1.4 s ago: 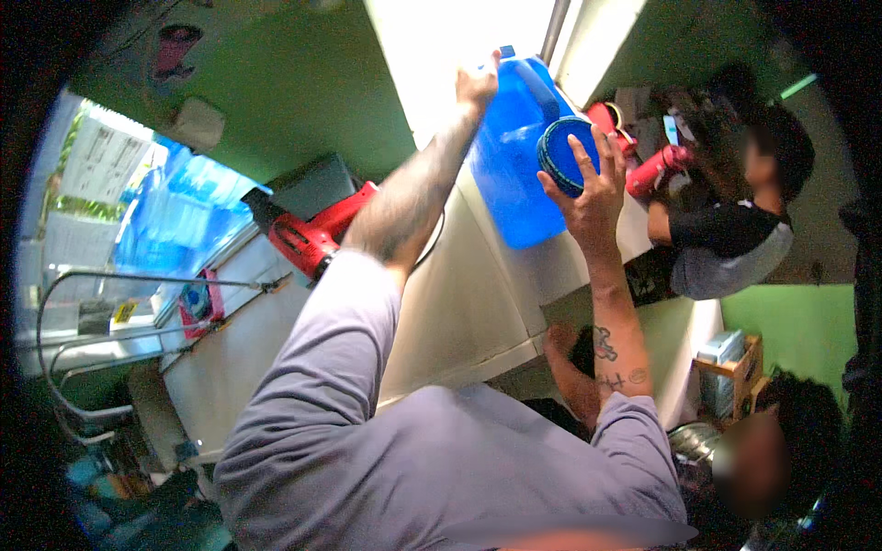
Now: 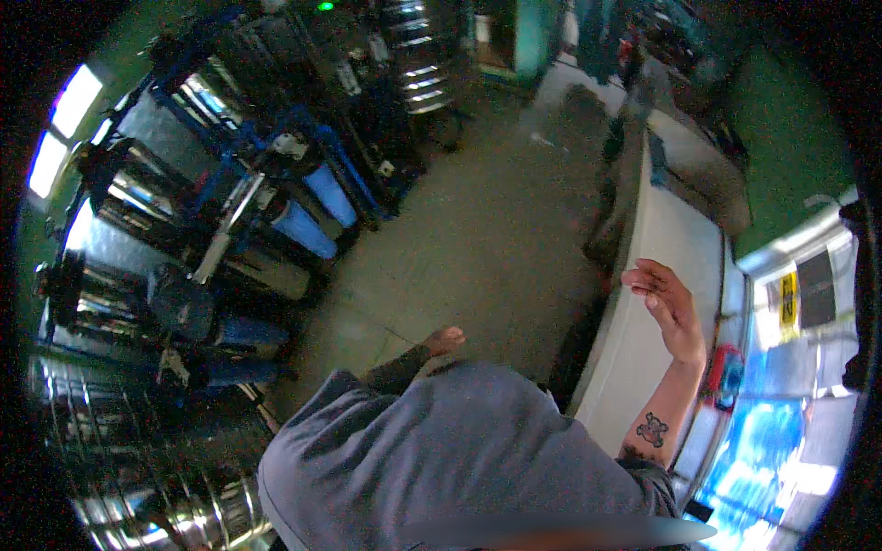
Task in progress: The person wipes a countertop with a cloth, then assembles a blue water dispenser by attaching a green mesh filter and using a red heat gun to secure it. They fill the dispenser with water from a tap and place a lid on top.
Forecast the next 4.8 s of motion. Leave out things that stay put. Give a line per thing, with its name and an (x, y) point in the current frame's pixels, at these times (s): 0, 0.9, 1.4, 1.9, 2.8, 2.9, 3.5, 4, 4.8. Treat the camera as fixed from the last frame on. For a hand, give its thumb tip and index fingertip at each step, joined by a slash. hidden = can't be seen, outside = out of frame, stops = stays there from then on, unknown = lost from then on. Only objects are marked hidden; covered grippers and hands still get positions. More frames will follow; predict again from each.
left hand: (461, 346)/(460, 344) (459, 329)/(459, 329) (423, 268)/(421, 268) (398, 242)/(397, 247) (546, 103)/(544, 106) (557, 97)/(555, 101) (671, 88)/(674, 94) (674, 99)/(676, 105) (674, 97)/(676, 103)
right hand: (647, 298)/(641, 263) (409, 39)/(411, 36) (356, 29)/(364, 27) (362, 23)/(362, 19) (661, 119)/(662, 119) (664, 124)/(666, 123) (669, 84)/(670, 89) (670, 119)/(670, 124) (670, 110)/(670, 114)

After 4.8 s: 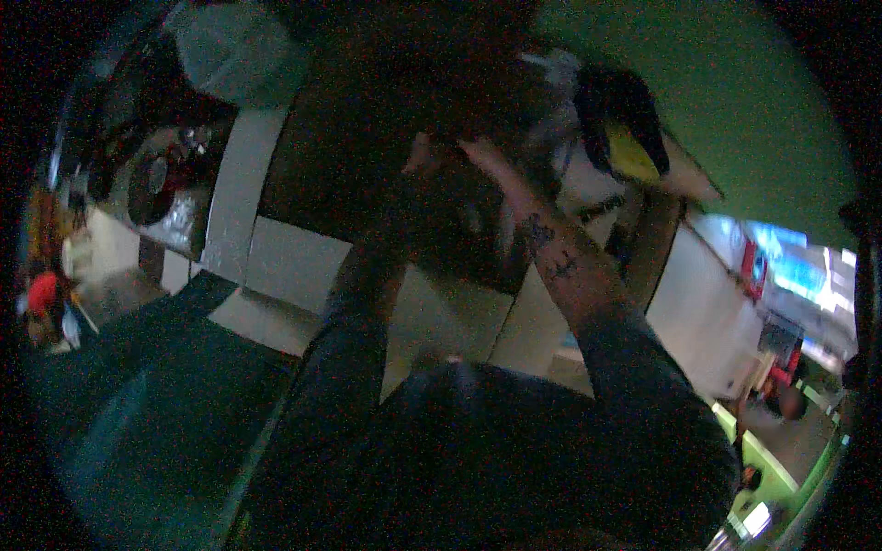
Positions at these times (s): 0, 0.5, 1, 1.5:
left hand: (442, 114)/(447, 108) (409, 117)/(412, 106) (708, 252)/(699, 222) (662, 340)/(656, 324)
right hand: (451, 129)/(453, 125) (673, 307)/(667, 295) (685, 482)/(685, 473) (632, 495)/(630, 486)

